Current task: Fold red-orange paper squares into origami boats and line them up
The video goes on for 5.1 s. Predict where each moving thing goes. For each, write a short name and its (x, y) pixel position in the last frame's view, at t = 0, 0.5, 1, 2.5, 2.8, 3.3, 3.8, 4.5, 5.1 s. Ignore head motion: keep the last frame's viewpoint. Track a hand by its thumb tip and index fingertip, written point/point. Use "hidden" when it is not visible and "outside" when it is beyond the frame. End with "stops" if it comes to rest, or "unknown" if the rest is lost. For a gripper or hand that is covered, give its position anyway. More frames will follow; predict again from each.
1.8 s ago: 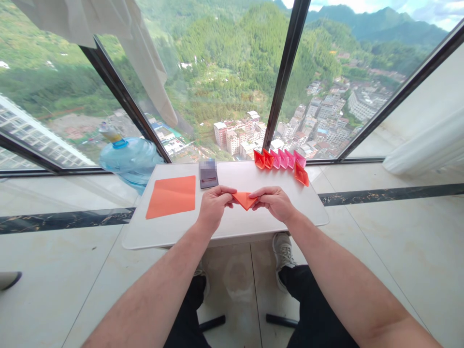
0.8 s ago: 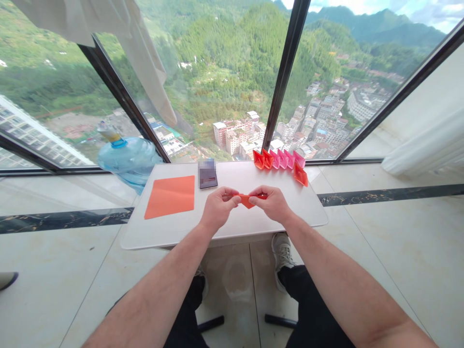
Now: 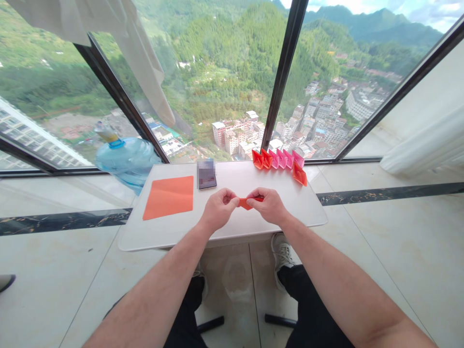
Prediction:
red-orange folded origami paper: (246, 203) (245, 204) (243, 202) (242, 195) (247, 194) (244, 194) (244, 193) (248, 196) (246, 200)
left hand: (242, 200)/(238, 201) (242, 202)/(241, 205) (237, 199)/(236, 202) (241, 193)/(239, 189) (246, 196)/(246, 192) (244, 199)/(243, 196) (252, 201)/(244, 184) (242, 202)/(246, 192) (242, 201)/(243, 203)
right hand: (248, 202)/(247, 202) (245, 202)/(246, 200) (249, 197)/(250, 201) (248, 198)/(249, 193) (249, 196)/(251, 190) (244, 196)/(249, 193) (245, 198)/(246, 193) (249, 197)/(246, 193) (251, 199)/(246, 198)

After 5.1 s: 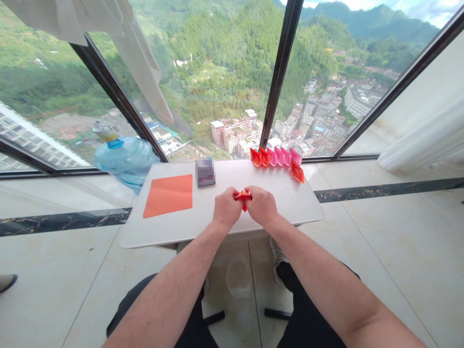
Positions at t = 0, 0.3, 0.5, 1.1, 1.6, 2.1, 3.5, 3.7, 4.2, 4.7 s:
red-orange folded origami paper: (244, 197) (243, 195) (243, 195) (238, 189) (239, 192) (239, 192) (246, 191) (243, 190) (242, 193) (243, 195)
left hand: (240, 198)/(241, 200) (241, 196)/(240, 196) (239, 196)/(239, 192) (237, 191)/(238, 187) (243, 194)/(243, 189) (241, 197)/(243, 190) (245, 190)/(245, 186) (246, 192)/(245, 191) (247, 190)/(244, 190) (250, 193)/(245, 192)
right hand: (249, 197)/(244, 196) (248, 194)/(245, 190) (250, 194)/(246, 191) (251, 183)/(250, 182) (248, 187)/(249, 190) (246, 188)/(247, 189) (244, 197)/(242, 189) (243, 195)/(242, 189) (245, 191)/(245, 189) (245, 191)/(246, 191)

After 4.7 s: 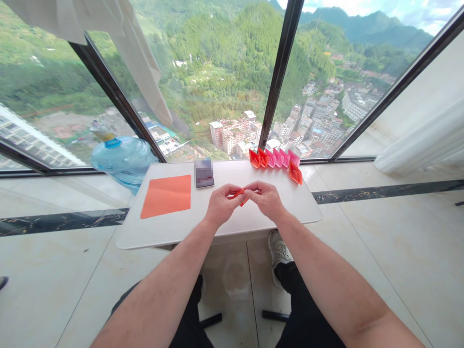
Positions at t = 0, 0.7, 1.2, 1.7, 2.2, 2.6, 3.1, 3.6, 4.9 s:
red-orange folded origami paper: (241, 196) (244, 199) (248, 196) (248, 196) (250, 192) (250, 195) (243, 189) (236, 193) (241, 200)
left hand: (249, 194)/(243, 193) (248, 194)/(245, 196) (250, 205)/(247, 201) (249, 207)/(246, 200) (248, 202)/(247, 203) (250, 202)/(245, 206) (247, 199)/(243, 200) (243, 195)/(237, 199) (241, 195)/(243, 194)
right hand: (244, 192)/(244, 192) (245, 192)/(245, 193) (249, 187)/(250, 189) (251, 186)/(252, 188) (251, 184)/(252, 184) (247, 189)/(251, 191) (245, 194)/(249, 196) (242, 198)/(245, 201) (242, 195)/(243, 197)

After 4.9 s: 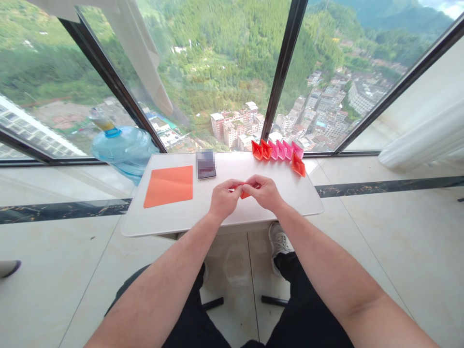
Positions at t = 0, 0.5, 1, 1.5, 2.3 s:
left hand: (243, 186)/(245, 185) (243, 184)/(242, 187) (233, 174)/(229, 176) (241, 179)/(238, 181) (241, 196)/(246, 179)

